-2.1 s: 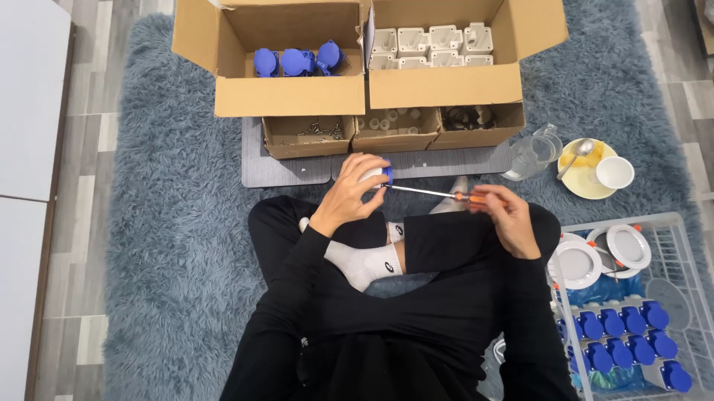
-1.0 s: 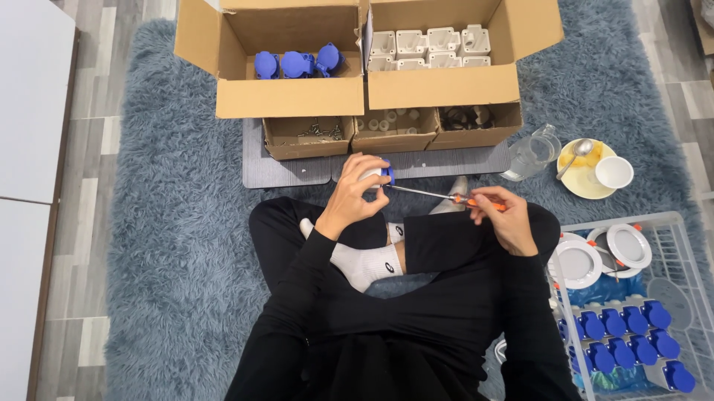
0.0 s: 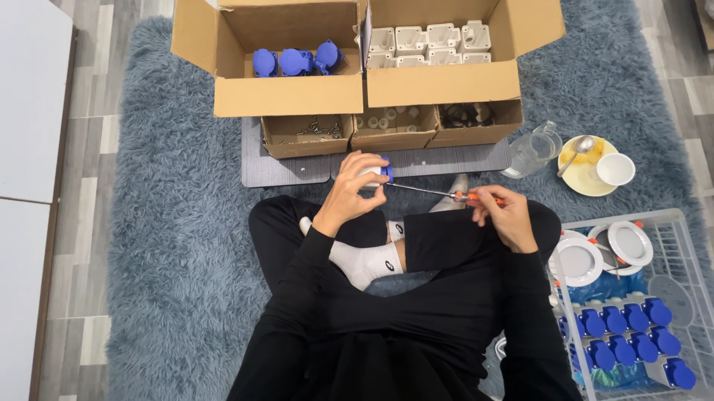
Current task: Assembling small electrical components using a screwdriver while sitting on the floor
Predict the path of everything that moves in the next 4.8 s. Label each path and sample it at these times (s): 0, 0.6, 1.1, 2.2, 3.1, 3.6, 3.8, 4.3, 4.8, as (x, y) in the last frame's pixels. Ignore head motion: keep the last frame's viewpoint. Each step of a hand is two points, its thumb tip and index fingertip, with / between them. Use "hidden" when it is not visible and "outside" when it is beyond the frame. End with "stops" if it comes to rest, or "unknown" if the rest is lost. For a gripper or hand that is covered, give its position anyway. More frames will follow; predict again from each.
orange-handled screwdriver: (448, 195) (454, 194) (457, 194) (410, 215) (400, 242) (403, 243) (396, 251) stops
blue socket with flip lid: (387, 175) (385, 168) (386, 162) (389, 174) (387, 175) (378, 177) (386, 218) (389, 244) (349, 234)
black rubber gasket: hidden hidden hidden hidden hidden hidden hidden (398, 241) (482, 135)
left hand: (381, 187)/(387, 182) (387, 182)/(386, 180) (391, 174)/(394, 172) (335, 144)/(332, 150) (385, 193)/(399, 169) (384, 195)/(390, 173) (394, 236)/(397, 213) (397, 261)/(394, 244) (365, 246)/(341, 231)
right hand: (481, 190)/(472, 190) (484, 197)/(482, 190) (486, 199)/(484, 192) (421, 223)/(414, 217) (397, 271)/(394, 259) (399, 257)/(396, 247) (420, 229)/(415, 216) (402, 230)/(395, 227) (495, 136)/(488, 133)

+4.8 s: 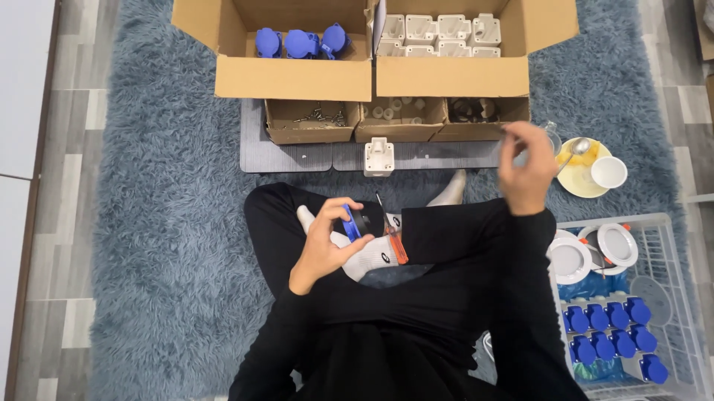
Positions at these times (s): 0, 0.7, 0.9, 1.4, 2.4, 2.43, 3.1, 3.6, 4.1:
orange-handled screwdriver: (392, 234) (388, 231) (387, 227) (411, 237) (414, 246) (414, 246) (417, 247) (413, 251) (408, 253)
blue socket with flip lid: (356, 224) (347, 223) (345, 224) (331, 224) (342, 227) stops
left hand: (371, 237)/(348, 221) (336, 226)/(348, 209) (329, 222)/(344, 207) (338, 211)/(340, 213) (351, 214)/(353, 222) (351, 214)/(353, 222) (354, 215)/(355, 221) (357, 215)/(358, 227) (361, 212)/(358, 224)
right hand: (511, 133)/(505, 129) (379, 245)/(390, 221) (390, 242)/(391, 228) (423, 253)/(420, 234) (427, 261)/(426, 248) (427, 261)/(427, 248) (429, 263)/(428, 249) (426, 265)/(426, 252) (418, 268)/(418, 254)

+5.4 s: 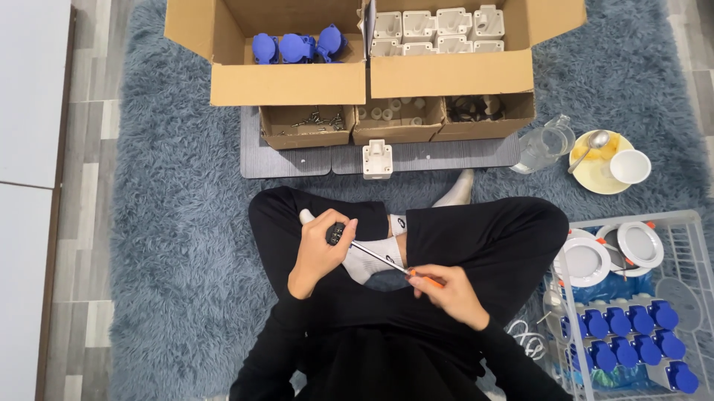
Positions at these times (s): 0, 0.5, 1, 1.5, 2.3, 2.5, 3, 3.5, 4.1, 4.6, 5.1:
orange-handled screwdriver: (400, 270) (396, 270) (389, 276) (382, 286) (383, 292) (381, 295) (383, 301) (381, 298) (384, 316) (402, 323) (391, 301)
blue socket with flip lid: (336, 234) (333, 231) (319, 238) (315, 246) (316, 256) (316, 254) (317, 263) (314, 263) (304, 237) (349, 240) (382, 235)
left hand: (355, 219)/(350, 233) (353, 216)/(349, 231) (336, 229)/(332, 234) (331, 237)/(326, 243) (334, 248)/(330, 255) (335, 248)/(329, 256) (335, 254)/(329, 262) (333, 250)/(327, 264) (328, 243)/(312, 220) (355, 239)/(362, 217) (374, 218)/(402, 222)
right hand: (415, 281)/(409, 274) (408, 282)/(402, 275) (402, 288)/(393, 282) (396, 299)/(393, 287) (399, 301)/(393, 296) (397, 303)/(388, 302) (398, 308)/(387, 310) (391, 300)/(397, 316) (404, 324)/(402, 315) (415, 321)/(427, 314) (395, 258)/(402, 219)

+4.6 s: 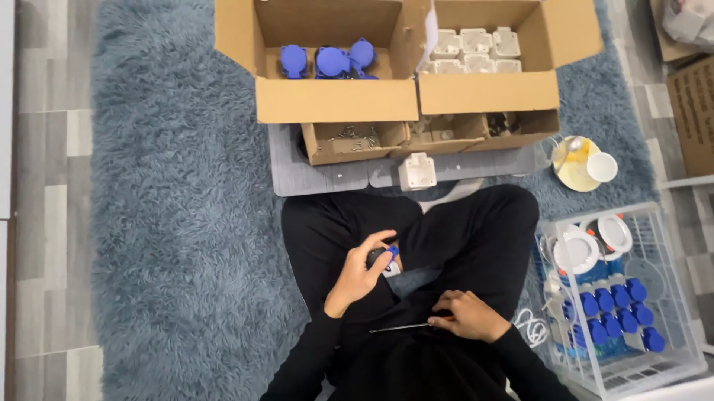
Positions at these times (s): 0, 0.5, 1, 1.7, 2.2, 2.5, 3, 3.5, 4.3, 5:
orange-handled screwdriver: (422, 325) (417, 308) stops
blue socket with flip lid: (383, 257) (414, 249) (434, 247) (446, 247) (422, 253) (417, 254) (416, 249) (411, 251) stops
left hand: (389, 256)/(394, 233) (407, 233)/(430, 234) (420, 226)/(435, 238) (438, 226)/(453, 254) (425, 235)/(432, 274) (414, 234)/(426, 267) (408, 223)/(425, 238) (407, 225)/(419, 268) (401, 223)/(417, 248) (404, 235)/(418, 266)
right hand: (432, 321)/(438, 313) (425, 269)/(431, 232) (422, 259)/(433, 224) (467, 231)/(441, 235) (431, 224)/(419, 239) (431, 230)/(415, 236) (402, 266)/(414, 230) (423, 227)/(411, 238) (404, 277)/(406, 237) (434, 232)/(413, 243)

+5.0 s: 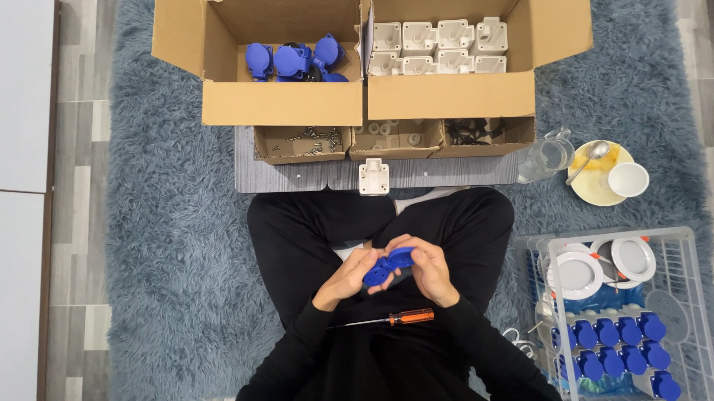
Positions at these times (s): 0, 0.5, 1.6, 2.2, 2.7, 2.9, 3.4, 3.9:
blue socket with flip lid: (385, 267) (381, 264) (382, 266) (390, 252) stops
left hand: (376, 247)/(391, 280) (373, 236)/(395, 256) (374, 247)/(398, 256) (403, 269)/(394, 241) (384, 249)/(389, 229) (390, 252)/(391, 234) (402, 267)/(393, 228) (393, 267)/(389, 233)
right hand: (414, 246)/(394, 254) (370, 287)/(381, 247) (370, 283)/(383, 244) (404, 250)/(396, 228) (399, 258)/(394, 242) (396, 260)/(392, 244) (401, 254)/(401, 231) (395, 268)/(400, 239)

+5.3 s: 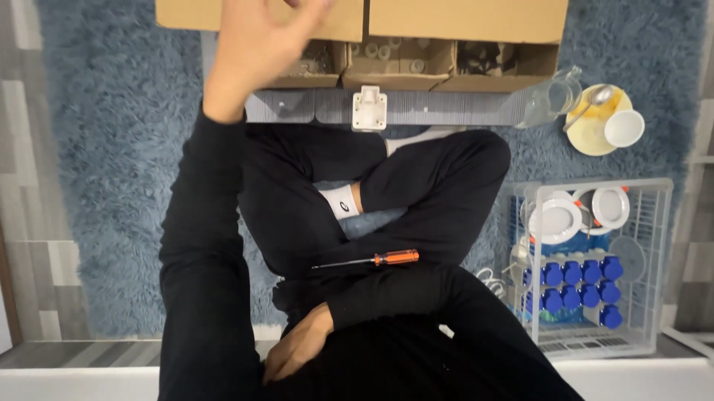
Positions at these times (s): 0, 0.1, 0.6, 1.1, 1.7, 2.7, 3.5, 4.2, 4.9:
white plastic socket housing: (369, 109) (369, 109) (369, 109) (369, 95) (372, 102) (371, 107) stops
right hand: (280, 377)/(265, 389) (280, 380)/(265, 388) (384, 164)/(386, 156) (421, 116)/(426, 98) (426, 108)/(427, 107) (382, 94)/(376, 92) stops

